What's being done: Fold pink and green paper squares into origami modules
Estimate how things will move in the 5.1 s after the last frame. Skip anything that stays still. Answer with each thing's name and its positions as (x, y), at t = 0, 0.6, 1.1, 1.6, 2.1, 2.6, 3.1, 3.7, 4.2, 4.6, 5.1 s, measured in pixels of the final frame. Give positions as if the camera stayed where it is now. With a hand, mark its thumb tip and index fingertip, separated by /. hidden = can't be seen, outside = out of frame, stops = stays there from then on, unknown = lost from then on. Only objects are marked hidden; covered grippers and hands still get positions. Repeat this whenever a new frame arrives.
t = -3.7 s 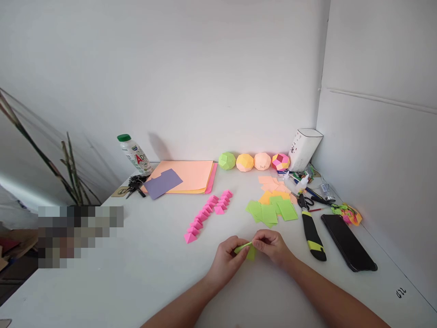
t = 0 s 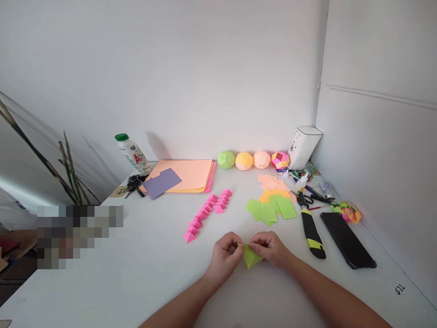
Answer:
small green origami paper: (251, 256) (253, 254) (250, 252) (250, 249) (248, 245) (245, 248) stops
left hand: (243, 246)/(241, 249) (248, 246)/(246, 251) (244, 247)/(242, 251) (242, 241)/(239, 245) (242, 234)/(239, 233) (242, 236)/(237, 236) (250, 245)/(246, 233) (249, 244)/(246, 232) (248, 243)/(246, 234) stops
right hand: (250, 245)/(250, 251) (251, 247)/(250, 248) (255, 244)/(256, 246) (251, 238)/(252, 244) (253, 236)/(251, 237) (251, 242)/(248, 235) (251, 242)/(248, 239) (251, 242)/(248, 241) (251, 243)/(247, 240) (250, 243)/(245, 241) (249, 245)/(244, 242)

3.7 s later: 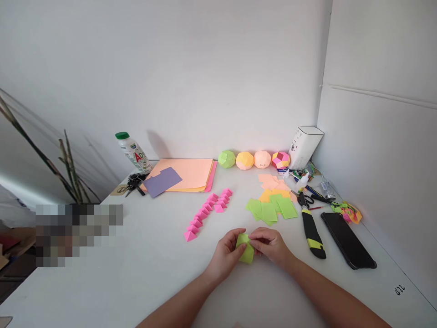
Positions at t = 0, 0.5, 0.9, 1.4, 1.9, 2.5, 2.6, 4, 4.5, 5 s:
small green origami paper: (246, 248) (246, 248) (245, 248) (245, 246) (246, 248) (247, 251) (247, 251) (248, 256) stops
left hand: (249, 243)/(246, 231) (249, 243)/(247, 233) (248, 243)/(245, 233) (246, 241)/(246, 235) (248, 242)/(248, 245) (248, 243)/(249, 248) (247, 243)/(248, 248) (250, 245)/(242, 253) (246, 239)/(237, 254) (247, 245)/(245, 253)
right hand: (251, 242)/(248, 241) (251, 242)/(247, 239) (250, 242)/(245, 241) (249, 245)/(244, 242) (249, 244)/(246, 241) (249, 243)/(248, 246) (249, 243)/(248, 246) (251, 249)/(254, 255) stops

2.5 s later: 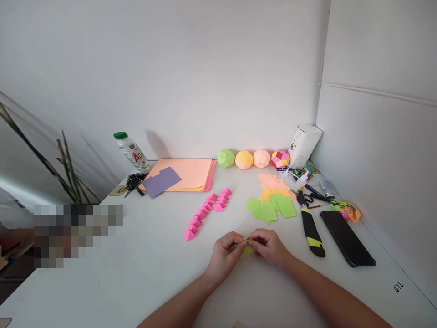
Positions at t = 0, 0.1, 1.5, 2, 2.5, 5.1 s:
left hand: (248, 242)/(248, 247) (247, 242)/(248, 247) (250, 244)/(242, 252) (246, 238)/(237, 253) (247, 244)/(245, 252) (249, 246)/(249, 248)
right hand: (248, 242)/(248, 245) (248, 242)/(248, 245) (250, 248)/(254, 254) stops

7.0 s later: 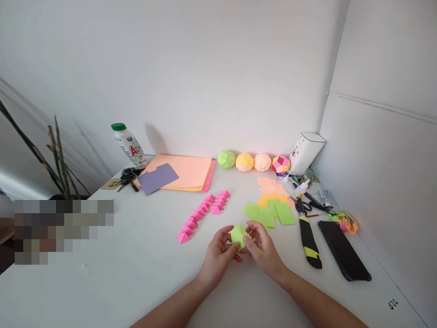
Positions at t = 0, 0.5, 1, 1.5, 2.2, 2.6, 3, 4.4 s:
small green origami paper: (238, 236) (239, 241) (239, 245) stops
left hand: (241, 240)/(235, 227) (238, 239)/(236, 231) (242, 242)/(240, 231) (242, 244)/(241, 237) stops
right hand: (246, 237)/(246, 227) (247, 238)/(243, 232) (244, 244)/(242, 240) (243, 244)/(242, 243) (244, 244)/(241, 241) (243, 245)/(239, 241) stops

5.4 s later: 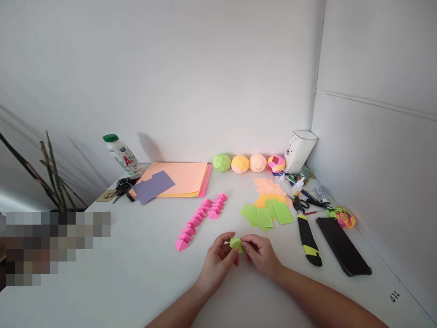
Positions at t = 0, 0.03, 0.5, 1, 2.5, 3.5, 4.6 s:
left hand: (238, 247)/(236, 236) (237, 246)/(235, 236) (237, 248)/(236, 236) (239, 247)/(239, 242) (239, 249)/(241, 244) (242, 252)/(246, 249) (240, 247)/(246, 246)
right hand: (243, 243)/(239, 246) (243, 243)/(239, 246) (243, 242)/(241, 246) (243, 246)/(239, 245) (244, 248)/(241, 250) (245, 252)/(245, 253) (242, 246)/(243, 246)

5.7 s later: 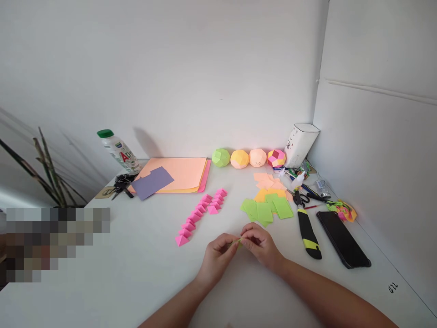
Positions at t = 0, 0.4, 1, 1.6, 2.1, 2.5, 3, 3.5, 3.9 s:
left hand: (239, 242)/(242, 244) (239, 242)/(240, 247) (238, 244)/(239, 249) (238, 242)/(237, 250) (236, 244)/(231, 225) (238, 245)/(240, 243) (238, 241)/(237, 247) (238, 242)/(231, 249) (236, 242)/(234, 247)

